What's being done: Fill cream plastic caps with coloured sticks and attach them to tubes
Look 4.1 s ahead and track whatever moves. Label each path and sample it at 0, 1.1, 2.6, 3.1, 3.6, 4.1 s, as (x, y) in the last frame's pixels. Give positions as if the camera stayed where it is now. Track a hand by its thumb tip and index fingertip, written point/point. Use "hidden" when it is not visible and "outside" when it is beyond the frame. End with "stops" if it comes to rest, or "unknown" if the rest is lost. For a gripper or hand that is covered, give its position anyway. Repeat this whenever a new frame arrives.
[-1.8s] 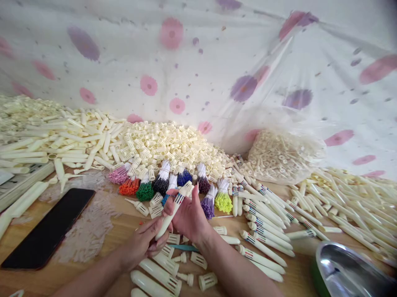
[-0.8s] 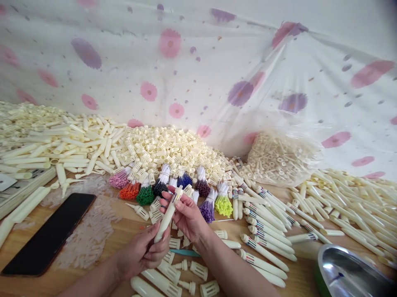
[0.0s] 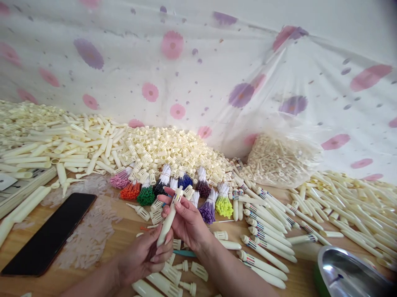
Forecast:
assembled cream pen with coloured sliders: (170, 216) (175, 215) (174, 215) (172, 211) (197, 203) (220, 196)
left hand: (166, 223)/(164, 243) (171, 228)/(173, 236) (166, 228)/(170, 242) (167, 223)/(166, 236) (164, 218)/(170, 219) (161, 228)/(167, 223)
right hand: (175, 204)/(168, 191) (191, 189)/(179, 190) (192, 187)/(176, 192) (188, 191)/(177, 196) (230, 176)/(229, 173) outside

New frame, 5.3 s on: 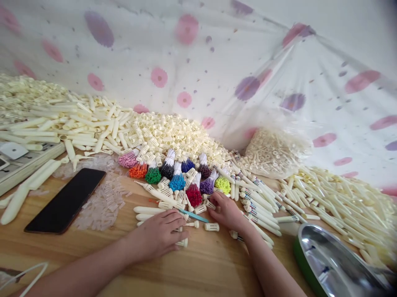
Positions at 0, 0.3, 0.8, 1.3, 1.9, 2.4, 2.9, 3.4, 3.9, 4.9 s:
cream slotted tube: hidden hidden hidden hidden (138, 197) (110, 184) (118, 180) (116, 182) (130, 199) (137, 198)
pink-tipped stick: hidden hidden hidden hidden hidden hidden (123, 158) (144, 153) (153, 166) (150, 176)
cream slotted tube: (160, 196) (168, 193) (166, 190) (167, 191) stops
cream slotted tube: (151, 210) (149, 203) (148, 198) (145, 199) (156, 203) stops
cream slotted tube: (151, 217) (148, 209) (150, 205) (153, 206) (158, 208) stops
cream slotted tube: hidden hidden (147, 211) (164, 215) stops
cream pointed plunger: (182, 243) (179, 228) (193, 224) (193, 224) (176, 221) stops
assembled cream pen with coloured sliders: (210, 204) (208, 200) (206, 195) (214, 193) stops
left hand: (180, 246)/(191, 236) (176, 231)/(187, 222) (178, 223)/(190, 217) (167, 203)/(174, 196) (144, 170)/(147, 180) (107, 165)/(114, 170) (111, 164)/(120, 161) (111, 165)/(119, 165) (143, 179)/(146, 188) (144, 185)/(151, 185)
right hand: (213, 208)/(213, 207) (206, 200)/(206, 199) (202, 196)/(205, 194) (186, 221)/(184, 204) (164, 227)/(165, 212) (132, 156)/(130, 156) (123, 163)/(125, 165) (143, 150)/(142, 151) (162, 154)/(166, 153) (150, 175)/(155, 179)

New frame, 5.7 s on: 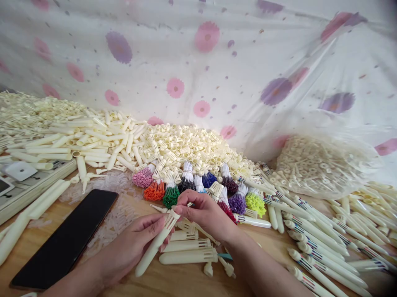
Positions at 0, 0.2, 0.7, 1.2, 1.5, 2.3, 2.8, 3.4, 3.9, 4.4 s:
cream slotted tube: (158, 243) (158, 241) (156, 241) (165, 235) (165, 238) (166, 232) (168, 231) (167, 227) (169, 230) (177, 229)
teal tweezers: (226, 256) (226, 256) (226, 256) (230, 257) (225, 251) (225, 246) (228, 214) (191, 229) (188, 231) (192, 222)
cream slotted tube: (188, 257) (188, 257) (188, 257) (188, 257) (188, 257) (185, 252) (202, 288) outside stops
left hand: (170, 217)/(178, 224) (170, 217)/(178, 224) (168, 219)/(172, 222) (163, 235)/(167, 230) (160, 234)/(168, 233) (166, 233)/(164, 228) (167, 231)/(167, 227) (160, 227)/(168, 222) (163, 229)/(171, 225) (175, 233)/(187, 223)
right hand: (174, 209)/(179, 215) (175, 211)/(177, 216) (184, 198)/(189, 206) (237, 256)/(233, 259) (234, 245)/(230, 250) (232, 246)/(231, 250) (231, 224)/(226, 218) (199, 227)/(201, 236) (201, 231)/(202, 242) (200, 225)/(205, 233)

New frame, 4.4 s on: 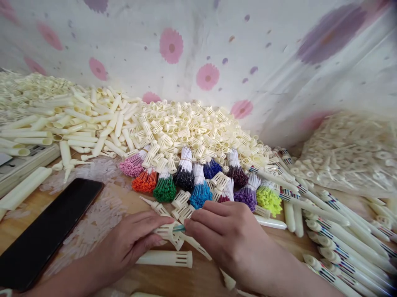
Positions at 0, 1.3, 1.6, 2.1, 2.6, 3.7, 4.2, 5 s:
cream slotted tube: (163, 231) (154, 223) (152, 223) (121, 218) (126, 218) (132, 213) (134, 219) (153, 223)
teal tweezers: (180, 228) (185, 223) (239, 230) hidden hidden hidden hidden hidden
orange-tipped stick: hidden hidden hidden hidden hidden hidden (197, 161) (186, 203)
left hand: (161, 236)/(175, 224) (160, 227)/(164, 216) (156, 227)/(161, 214) (127, 195)/(135, 202) (128, 188)/(140, 194) (131, 187)/(142, 185) (148, 206)/(149, 207) (162, 227)/(161, 225)
right hand: (188, 236)/(195, 243) (186, 229)/(181, 224) (245, 236)/(244, 242) (189, 205)/(189, 213) (146, 181)/(151, 184) (144, 190)/(146, 190) (207, 165)/(215, 158) (209, 189)/(215, 190)

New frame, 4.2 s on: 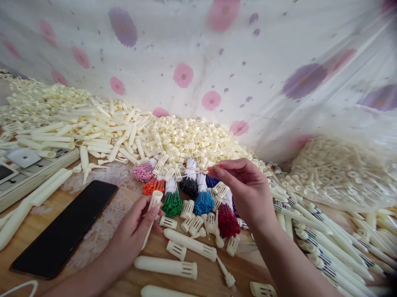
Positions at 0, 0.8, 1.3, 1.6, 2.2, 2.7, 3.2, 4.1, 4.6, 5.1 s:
cream slotted tube: (151, 217) (165, 223) (169, 222) (170, 223) (169, 230) (169, 233) (163, 223) (167, 218) stops
teal tweezers: hidden hidden (268, 239) (268, 239) (268, 239) (268, 239) (268, 239) (268, 239) (268, 239) (284, 248)
orange-tipped stick: (209, 169) (200, 201) (185, 214) (185, 215) (179, 235) (180, 237) hidden hidden hidden hidden
left hand: (163, 206)/(162, 208) (173, 226)/(171, 225) (174, 228)/(180, 221) (174, 230)/(181, 219) (168, 231)/(178, 225) (157, 228)/(176, 224) (158, 215)/(170, 216) (159, 218)/(174, 206) (165, 224)/(168, 213) (168, 224)/(171, 214)
right hand: (217, 173)/(223, 168) (217, 192)/(223, 192) (191, 211)/(194, 211) (185, 210)/(187, 215) (191, 221)/(187, 225) (196, 231)/(179, 240) (183, 227)/(177, 226) (234, 203)/(234, 210) (275, 226)/(265, 224) (276, 248)/(263, 245)

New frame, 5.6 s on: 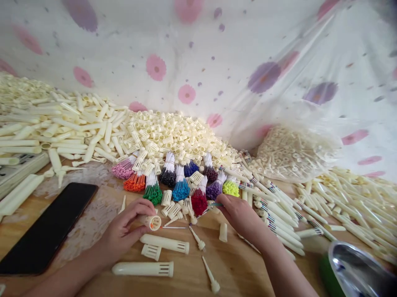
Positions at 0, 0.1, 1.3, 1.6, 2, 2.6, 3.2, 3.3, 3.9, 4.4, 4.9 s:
cream slotted tube: (149, 220) (150, 223) (150, 218) (151, 218) (153, 217) (157, 219) (153, 219) (154, 219) (152, 212) stops
teal tweezers: (212, 207) (214, 204) (173, 217) (173, 218) (174, 214) (175, 214) (173, 217) (175, 216) (172, 204) (170, 215) (171, 216)
orange-tipped stick: (153, 224) (153, 227) (154, 223) (155, 223) (159, 219) hidden hidden hidden hidden (154, 216) (155, 218)
left hand: (147, 220)/(153, 217) (148, 220)/(152, 219) (146, 219)/(150, 216) (146, 220)/(150, 216) (151, 218)/(156, 212) (153, 222)/(164, 210) (151, 219)/(159, 214) (148, 219)/(156, 216) (151, 215)/(155, 209) (145, 213)/(148, 213) (143, 213)/(147, 213)
right hand: (221, 204)/(219, 208) (224, 204)/(220, 206) (173, 221)/(174, 225) (172, 222)/(177, 227) (174, 216)/(179, 224) (177, 213)/(184, 223) (180, 215)/(184, 225) (179, 216)/(181, 222) (177, 207)/(168, 201) (176, 216)/(170, 221) (175, 220)/(172, 224)

